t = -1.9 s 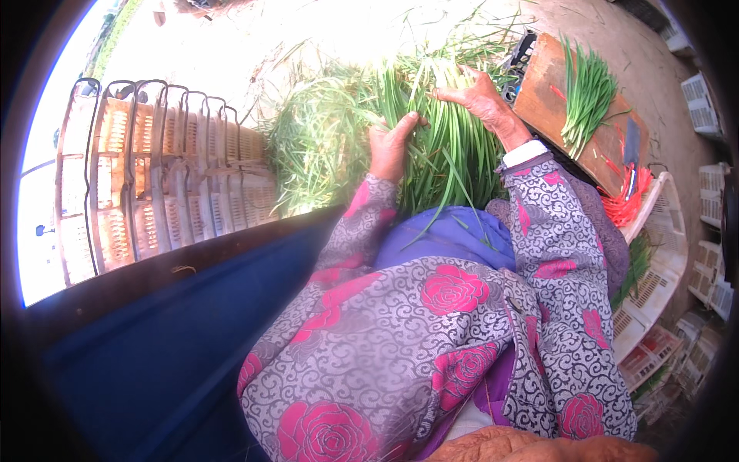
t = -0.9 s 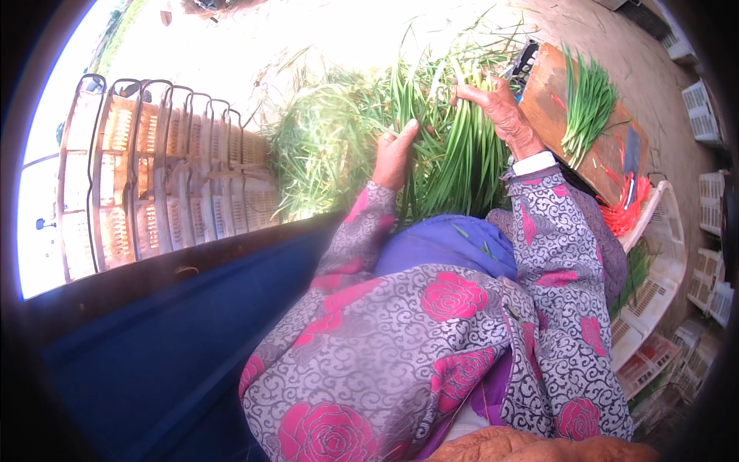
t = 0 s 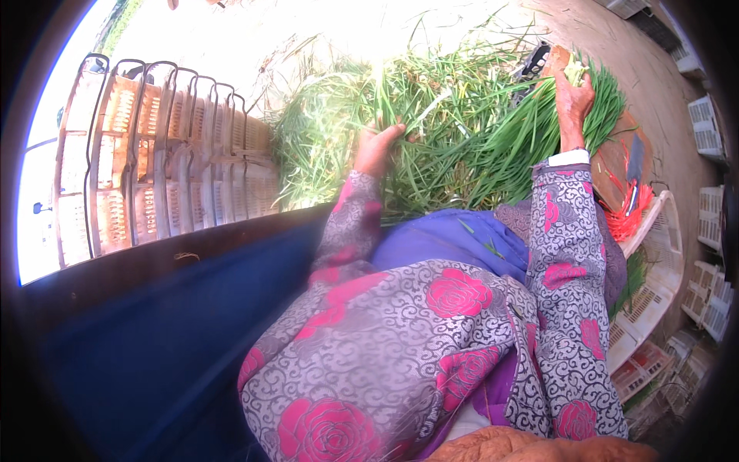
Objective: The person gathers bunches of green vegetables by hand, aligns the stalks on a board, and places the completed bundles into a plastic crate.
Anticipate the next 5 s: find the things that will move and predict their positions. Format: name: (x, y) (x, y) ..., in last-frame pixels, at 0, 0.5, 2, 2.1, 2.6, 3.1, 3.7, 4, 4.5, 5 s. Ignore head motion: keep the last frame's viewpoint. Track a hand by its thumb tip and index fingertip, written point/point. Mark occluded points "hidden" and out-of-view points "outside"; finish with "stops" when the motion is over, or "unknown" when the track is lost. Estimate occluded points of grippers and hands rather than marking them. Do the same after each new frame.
bunch of green chives with pale stalks: (529, 129) (464, 141) (480, 143) (476, 143) (498, 130) (507, 138) (493, 73) (480, 115) (486, 117) (465, 94)
left hand: (403, 127)/(403, 121) (429, 139)/(431, 131) (390, 126)/(401, 124) (405, 133)/(415, 133) (367, 113)/(371, 118) (385, 111)/(364, 89) (440, 217)/(533, 191) (418, 131)/(476, 129) (481, 153)/(499, 157) (469, 105)/(486, 103)
right hand: (552, 65)/(563, 61) (460, 87)/(456, 64) (476, 85)/(466, 76) (474, 83)/(466, 73) (530, 71)/(529, 64) (559, 79)/(566, 78) outside (456, 167)/(455, 151) (449, 218)/(441, 208) (470, 218)/(470, 212)

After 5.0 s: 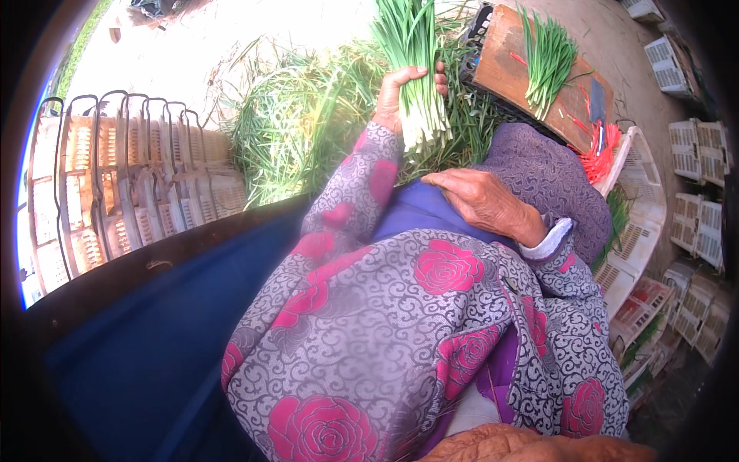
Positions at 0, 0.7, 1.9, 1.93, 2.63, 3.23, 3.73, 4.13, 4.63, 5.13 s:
bunch of green chives with pale stalks: (416, 60) (422, 71) (415, 70) (411, 70) (365, 65) (392, 71) (390, 72) (392, 72) (386, 67) (412, 58)
left hand: (421, 70)/(440, 66) (428, 83)/(448, 76) (428, 86)/(439, 77) (425, 83)/(436, 74) (383, 69)/(389, 62) (402, 75)/(419, 63) (405, 71)/(415, 66) (411, 73)/(414, 66) (401, 68)/(406, 64) (434, 83)/(432, 65)
right hand: (441, 187)/(440, 180) (451, 114)/(451, 119) (446, 109)/(452, 113) (447, 107)/(452, 111) (482, 116)/(480, 118) (433, 115)/(437, 123) (428, 135)/(432, 131) (431, 125)/(440, 128) (441, 192)/(440, 192) (446, 185)/(445, 179)

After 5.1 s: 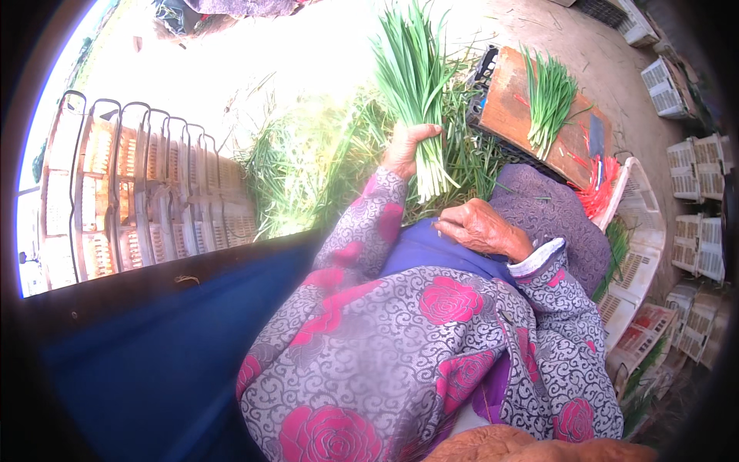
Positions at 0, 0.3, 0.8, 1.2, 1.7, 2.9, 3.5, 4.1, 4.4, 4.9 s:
bunch of green chives with pale stalks: (419, 104) (469, 89) (527, 65) (564, 94) (560, 103) (589, 99) (587, 103) (591, 113) (589, 111) (579, 103)
left hand: (439, 129)/(437, 111) (464, 127)/(463, 109) (513, 114)/(513, 99) (529, 148)/(535, 112) (526, 163)/(537, 149) (574, 136)/(554, 88) (566, 133)/(559, 89) (564, 130)/(552, 79) (561, 136)/(554, 85) (551, 130)/(552, 83)
right hand: (447, 224)/(446, 219) (521, 198)/(510, 201) (593, 153)/(590, 150) (601, 58)/(595, 48) (592, 78)/(593, 75) (565, 152)/(562, 155) (568, 161)/(566, 176) (626, 248)/(624, 241) (614, 241)/(624, 244) (597, 232)/(607, 239)

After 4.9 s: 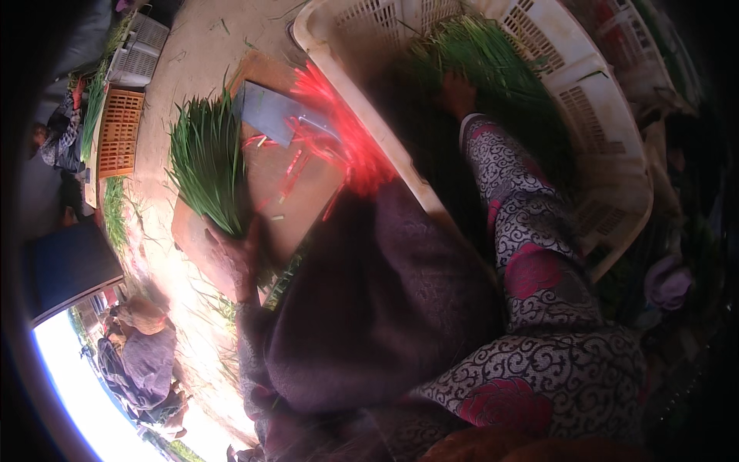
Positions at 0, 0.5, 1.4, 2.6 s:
bunch of green chives with pale stalks: (217, 179) (218, 177) (215, 178) (196, 301)
bunch of untrimmed chives with yellowed leaves: hidden (481, 87) (509, 99) (509, 192)
left hand: (258, 221)/(202, 216) (260, 218)/(203, 213) (261, 215)/(205, 212) (503, 81)/(481, 31)
right hand: (433, 94)/(448, 76) (445, 117)/(443, 108) (512, 103)/(502, 99) (497, 251)/(516, 149)

